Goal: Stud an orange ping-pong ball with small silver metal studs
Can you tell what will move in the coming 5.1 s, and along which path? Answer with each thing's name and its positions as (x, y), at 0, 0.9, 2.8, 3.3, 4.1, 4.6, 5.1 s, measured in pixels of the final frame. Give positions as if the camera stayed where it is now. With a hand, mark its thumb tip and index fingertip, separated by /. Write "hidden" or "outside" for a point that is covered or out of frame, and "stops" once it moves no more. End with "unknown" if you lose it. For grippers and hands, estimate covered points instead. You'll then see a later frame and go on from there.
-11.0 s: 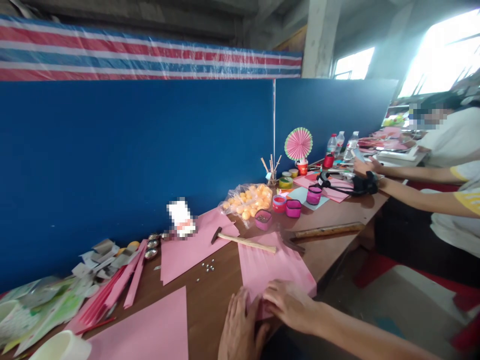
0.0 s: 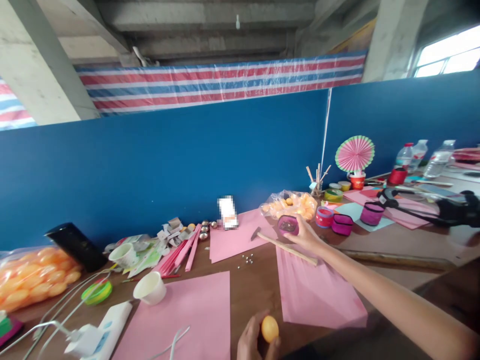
orange ping-pong ball: (270, 328) (269, 328) (269, 328) (269, 328) (270, 327) (269, 327) (254, 309)
small purple tub of studs: (288, 226) (258, 243) (267, 240) (283, 235) (306, 229) stops
right hand: (286, 232)/(289, 219) (265, 253)/(256, 238) (267, 249)/(270, 230) unknown

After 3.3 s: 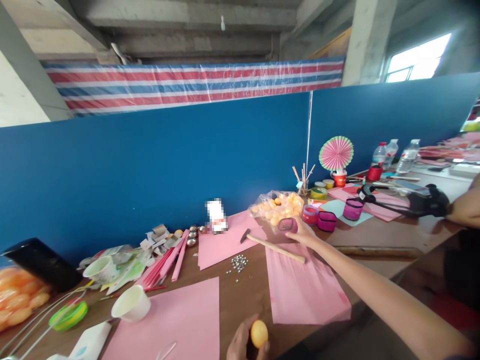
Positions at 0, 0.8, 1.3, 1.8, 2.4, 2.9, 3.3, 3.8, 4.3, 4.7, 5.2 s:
orange ping-pong ball: (259, 332) (259, 332) (259, 332) (243, 315) (210, 253) (212, 250) (209, 263) (215, 271) (217, 290) (218, 265) (219, 255)
small purple tub of studs: (272, 236) (293, 228) stops
smooth pink paper sheet: (171, 323) (171, 323) (171, 323) (171, 323) (171, 323) (171, 323) (171, 323) outside outside outside outside

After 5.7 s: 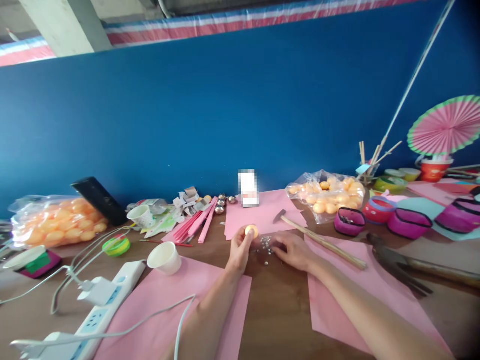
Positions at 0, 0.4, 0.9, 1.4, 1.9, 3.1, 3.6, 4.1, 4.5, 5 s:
orange ping-pong ball: (252, 232) (252, 232) (259, 235) (261, 234) (259, 235) (261, 233) stops
left hand: (252, 231)/(256, 228) (254, 231)/(256, 227) (264, 237)/(260, 226) (266, 241)/(259, 224) (264, 239)/(258, 228) (258, 235)/(260, 224) (262, 239)/(260, 225) stops
right hand: (276, 248)/(272, 248) (274, 251)/(270, 250) (278, 238)/(275, 238) (277, 233)/(275, 236) (277, 232)/(275, 232) (274, 237)/(275, 237) stops

